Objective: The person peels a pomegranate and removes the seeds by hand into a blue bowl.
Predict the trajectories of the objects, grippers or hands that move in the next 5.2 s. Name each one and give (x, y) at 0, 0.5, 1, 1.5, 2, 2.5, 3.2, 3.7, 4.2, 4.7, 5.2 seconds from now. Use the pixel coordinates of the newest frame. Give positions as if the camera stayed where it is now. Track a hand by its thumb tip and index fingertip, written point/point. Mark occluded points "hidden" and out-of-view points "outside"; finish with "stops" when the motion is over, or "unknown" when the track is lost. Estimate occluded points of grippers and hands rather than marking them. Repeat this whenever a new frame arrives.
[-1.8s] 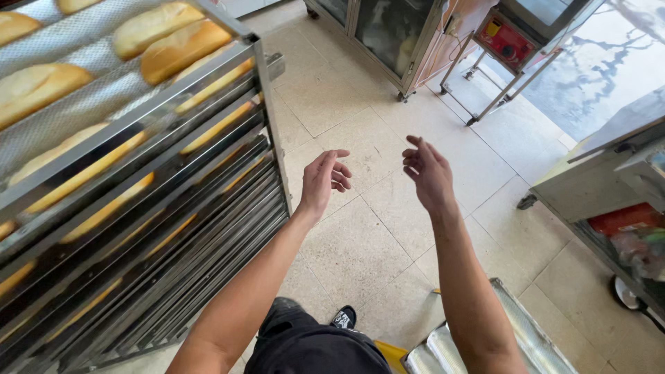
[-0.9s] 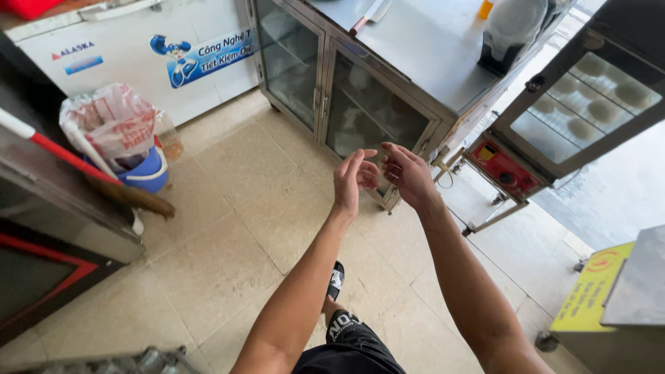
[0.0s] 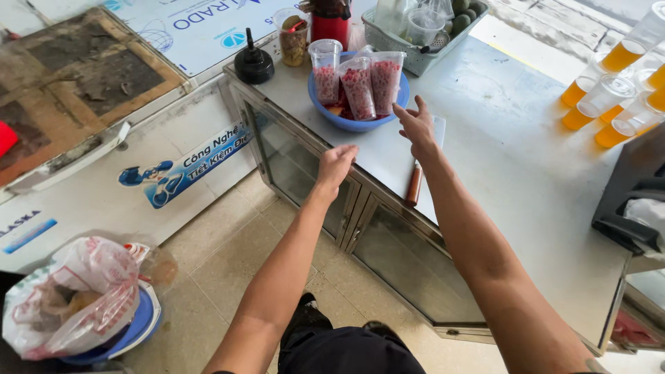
lidded plastic cup of pomegranate seeds: (387, 81) (396, 80) (431, 80) (445, 44) (436, 21) outside stops
lidded plastic cup of pomegranate seeds: (357, 88) (367, 86) (353, 77) (380, 1) outside (406, 8) outside outside stops
lidded plastic cup of pomegranate seeds: hidden (373, 51) (373, 51) (373, 51) (373, 51) (373, 51) (373, 51) (373, 51) outside outside outside
lidded plastic cup partly filled with pomegranate seeds: (325, 71) (325, 71) (325, 71) (325, 71) (325, 71) (325, 71) (325, 71) (325, 71) outside outside outside
left hand: (358, 145)/(360, 145) (381, 112)/(349, 106) (355, 126)/(330, 103) (393, 113)/(386, 87) (406, 102)/(395, 75) (417, 72)/(403, 39) (408, 43)/(412, 45) outside outside outside outside
right hand: (394, 105)/(419, 96) (385, 94)/(399, 83) (440, 88)/(432, 79) (431, 53)/(446, 47) (418, 21)/(443, 16) (409, 87)/(411, 68) (444, 19)/(475, 14) (439, 6)/(444, 1) (389, 23)/(414, 1) outside outside

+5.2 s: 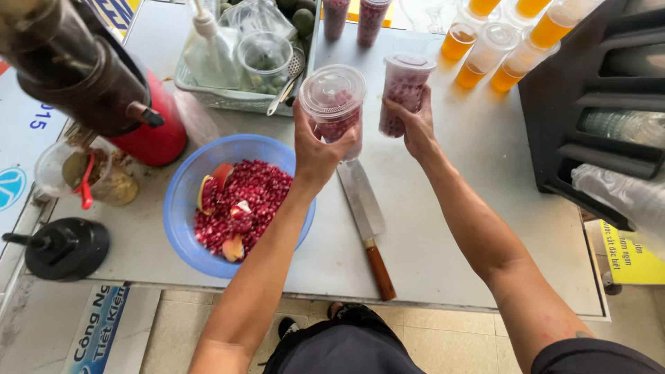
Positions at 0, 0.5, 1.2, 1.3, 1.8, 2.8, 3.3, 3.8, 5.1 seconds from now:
lidded plastic cup of pomegranate seeds: (403, 93) (409, 28) (378, 15) (378, 15) (378, 15) hidden hidden hidden hidden
lidded plastic cup partly filled with pomegranate seeds: (335, 108) (332, 112) (360, 95) (372, 97) (412, 34) hidden hidden hidden hidden
blue plastic colander bowl: (239, 206) (239, 206) (239, 206) (239, 206) (239, 206) (126, 201) (215, 247) (270, 253) (270, 253)
cleaver with wooden handle: (366, 223) (366, 223) (366, 223) (366, 223) (366, 223) (274, 241) (378, 244) (414, 231) (396, 250)
pomegranate chunk with white pith: (240, 215) (240, 215) (240, 215) (240, 215) (240, 215) (240, 215) (240, 215) (240, 215) (285, 224)
left hand: (357, 130)/(315, 87) (348, 131)/(327, 100) (372, 113)/(343, 76) (385, 118)/(360, 76) (341, 111)/(340, 100) (84, 167)/(83, 156) (182, 209)/(190, 195) (268, 186)/(262, 174) (303, 229)/(316, 209)
right hand: (388, 103)/(409, 80) (389, 51)/(426, 36) (356, 138)/(363, 103) (359, 129)/(372, 103) (392, 61)/(425, 46) (273, 272)/(301, 246) (364, 285)/(384, 262) (401, 256)/(421, 242) (321, 213)/(316, 207)

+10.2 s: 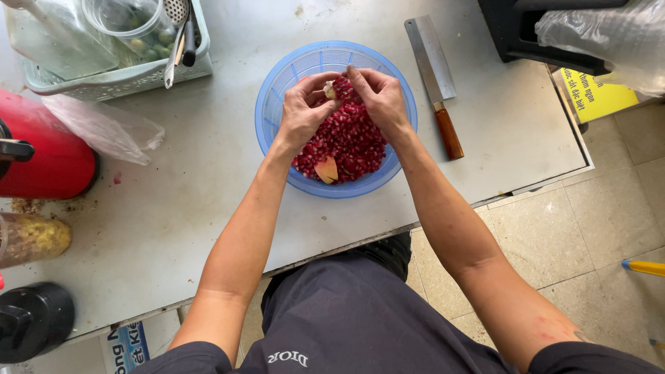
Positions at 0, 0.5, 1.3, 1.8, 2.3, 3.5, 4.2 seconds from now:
left hand: (337, 102)/(338, 76) (335, 98)/(334, 73) (343, 98)/(331, 66) (344, 99)/(333, 70) (345, 101)/(337, 70) (335, 86)/(333, 75) (336, 89)/(337, 76)
right hand: (352, 73)/(343, 77) (353, 73)/(341, 75) (350, 74)/(347, 80) (348, 78)/(344, 85) (349, 77)/(343, 83) (342, 84)/(339, 76) (342, 84)/(337, 77)

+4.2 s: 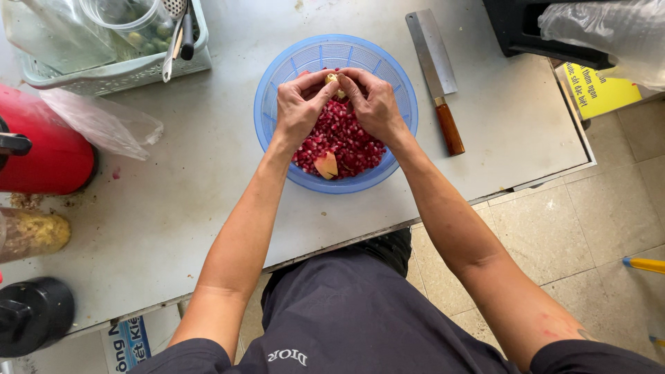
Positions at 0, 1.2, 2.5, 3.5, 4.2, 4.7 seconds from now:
left hand: (336, 84)/(336, 70) (328, 79)/(329, 66) (325, 75)/(327, 68) (332, 84)/(329, 63) stops

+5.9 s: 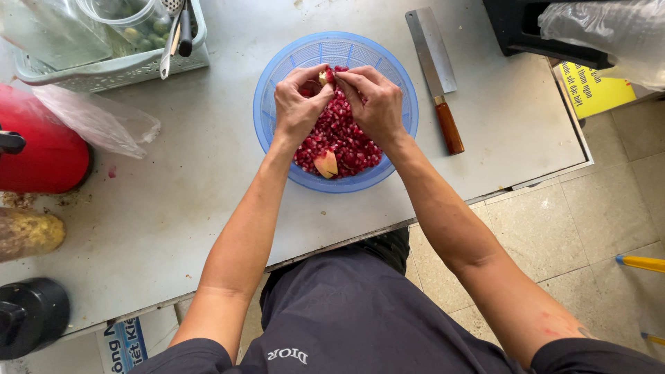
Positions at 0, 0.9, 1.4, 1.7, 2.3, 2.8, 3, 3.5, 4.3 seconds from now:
left hand: (331, 85)/(327, 65) (333, 86)/(330, 67) (319, 76)/(319, 54) (329, 84)/(326, 58) (326, 82)/(323, 59) (334, 84)/(330, 69) (331, 82)/(328, 63) (330, 81)/(325, 66) (330, 81)/(329, 69)
right hand: (340, 80)/(339, 74) (343, 81)/(344, 77) (355, 72)/(356, 70) (341, 81)/(341, 75) (355, 69)/(352, 70) (350, 71)/(348, 74) stops

